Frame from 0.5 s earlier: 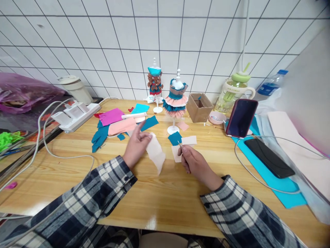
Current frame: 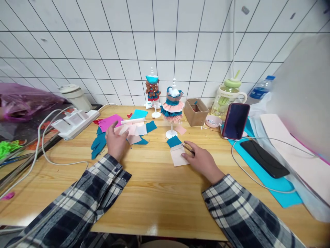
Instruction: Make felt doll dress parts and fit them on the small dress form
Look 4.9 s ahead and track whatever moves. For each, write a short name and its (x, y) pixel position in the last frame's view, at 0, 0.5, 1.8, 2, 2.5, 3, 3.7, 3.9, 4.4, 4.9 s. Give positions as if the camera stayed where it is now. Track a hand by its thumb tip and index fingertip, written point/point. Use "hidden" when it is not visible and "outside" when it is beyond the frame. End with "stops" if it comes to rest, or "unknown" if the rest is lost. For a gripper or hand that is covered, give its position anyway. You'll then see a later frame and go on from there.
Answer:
small black thread snips: (189, 149) (183, 156) (187, 153) (178, 157) (175, 162) stops
pale pink felt strip: (179, 156) (168, 157) (164, 154) (159, 151) (160, 157) (161, 158) (162, 158) stops
left hand: (128, 131)/(119, 121) (169, 160)/(167, 147) (165, 154)/(166, 152) (161, 149)/(162, 146) (164, 153)/(165, 148) (166, 155)/(166, 148) (166, 156)/(166, 145) (166, 156)/(165, 144) (168, 158)/(167, 145) (168, 159)/(167, 144)
right hand: (185, 154)/(185, 143) (175, 160)/(177, 159) (186, 147)/(181, 153) (181, 153)/(179, 163) (177, 158)/(177, 170) stops

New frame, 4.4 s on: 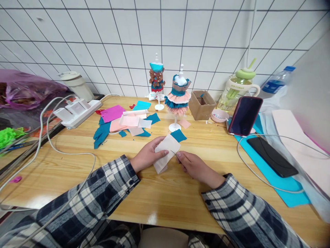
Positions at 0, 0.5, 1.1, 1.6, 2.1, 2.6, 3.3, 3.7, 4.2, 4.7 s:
pale pink felt strip: (166, 152) (166, 152) (166, 151) (166, 151) (166, 153) (166, 155) stops
right hand: (178, 153)/(179, 164) (177, 153)/(179, 163) (178, 152)/(180, 164) (177, 153)/(180, 163) (177, 153)/(180, 164) (177, 153)/(179, 164) (176, 154)/(178, 164) (175, 154)/(175, 163) (175, 155)/(173, 159) (175, 154)/(178, 161)

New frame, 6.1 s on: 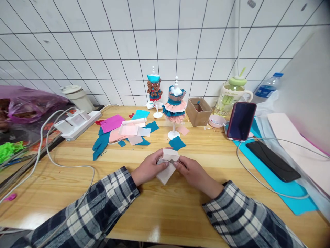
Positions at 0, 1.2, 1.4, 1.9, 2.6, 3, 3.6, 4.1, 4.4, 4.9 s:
left hand: (171, 163)/(172, 150) (171, 163)/(174, 157) (171, 164)/(175, 158) (171, 168)/(174, 161) (171, 168)/(175, 153) (171, 168)/(174, 153) (171, 165)/(173, 151) (170, 164)/(174, 153) (171, 166)/(175, 155) (172, 167)/(175, 156)
right hand: (174, 163)/(175, 168) (175, 162)/(172, 165) (174, 163)/(172, 166) (175, 164)/(173, 166) (175, 165)/(173, 164) (175, 165)/(173, 165) (175, 164)/(179, 170) (175, 163)/(178, 169) (174, 164)/(172, 164) (173, 165)/(171, 163)

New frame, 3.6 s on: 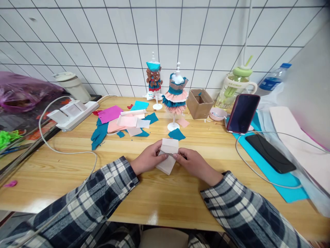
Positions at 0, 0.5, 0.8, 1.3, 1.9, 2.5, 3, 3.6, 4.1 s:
left hand: (170, 155)/(172, 143) (169, 155)/(173, 144) (170, 156)/(174, 146) (171, 157)/(174, 147) (171, 157)/(175, 143) (171, 157)/(175, 145) (171, 157)/(175, 142) (172, 159)/(176, 151) (170, 154)/(176, 146)
right hand: (174, 155)/(178, 161) (174, 153)/(177, 160) (173, 155)/(171, 155) (172, 156)/(170, 154) (172, 154)/(171, 154) (172, 155)/(171, 156) (173, 154)/(171, 155) (171, 158)/(171, 157) (175, 154)/(175, 156)

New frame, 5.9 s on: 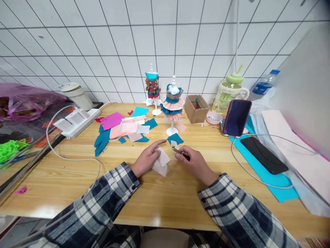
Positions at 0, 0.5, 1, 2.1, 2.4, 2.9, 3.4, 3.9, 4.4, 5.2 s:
small black thread snips: (181, 154) (176, 155) (168, 154) (177, 146) (173, 149) (180, 146) (178, 140) (181, 130) stops
pale pink felt strip: (161, 162) (144, 133) (148, 130) stops
peach felt sheet: (122, 130) (122, 130) (122, 130) (122, 130) (122, 130) (122, 130) (122, 130) (122, 130) (122, 130) (102, 117)
left hand: (161, 151)/(165, 140) (138, 136)/(133, 125) (146, 137)/(147, 132) (164, 160)/(171, 154) (165, 159)/(172, 149) (166, 160)/(171, 156) (168, 160)/(174, 154) (115, 139)/(116, 138) (115, 140)/(115, 138) (102, 126)/(102, 124)
right hand: (176, 154)/(178, 154) (183, 158)/(176, 152) (174, 154)/(166, 149) (184, 135)/(182, 136) (174, 152)/(172, 149) (180, 151)/(182, 149) (179, 147)/(180, 148) (190, 142)/(188, 144) (188, 143)/(187, 145) (189, 142)/(187, 142)

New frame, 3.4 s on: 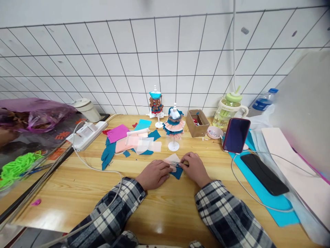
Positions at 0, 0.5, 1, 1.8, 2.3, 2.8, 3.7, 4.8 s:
thin white tape roll: hidden hidden hidden (112, 148) (173, 167) (176, 171) (177, 166) (172, 167)
peach felt sheet: (126, 143) (126, 143) (127, 143) (111, 136) (112, 139) stops
left hand: (170, 177)/(176, 171) (121, 154)/(122, 152) (120, 153)/(120, 151) (111, 145)/(111, 142) (165, 169)/(164, 161) (170, 178)/(173, 183) (170, 174)/(176, 173) (172, 180)/(174, 183)
right hand: (181, 163)/(182, 163) (191, 158)/(190, 160) (190, 160)/(188, 161) (191, 158)/(189, 158) (180, 165)/(178, 158) (183, 164)/(182, 155) (183, 163)/(180, 158) (181, 165)/(178, 160)

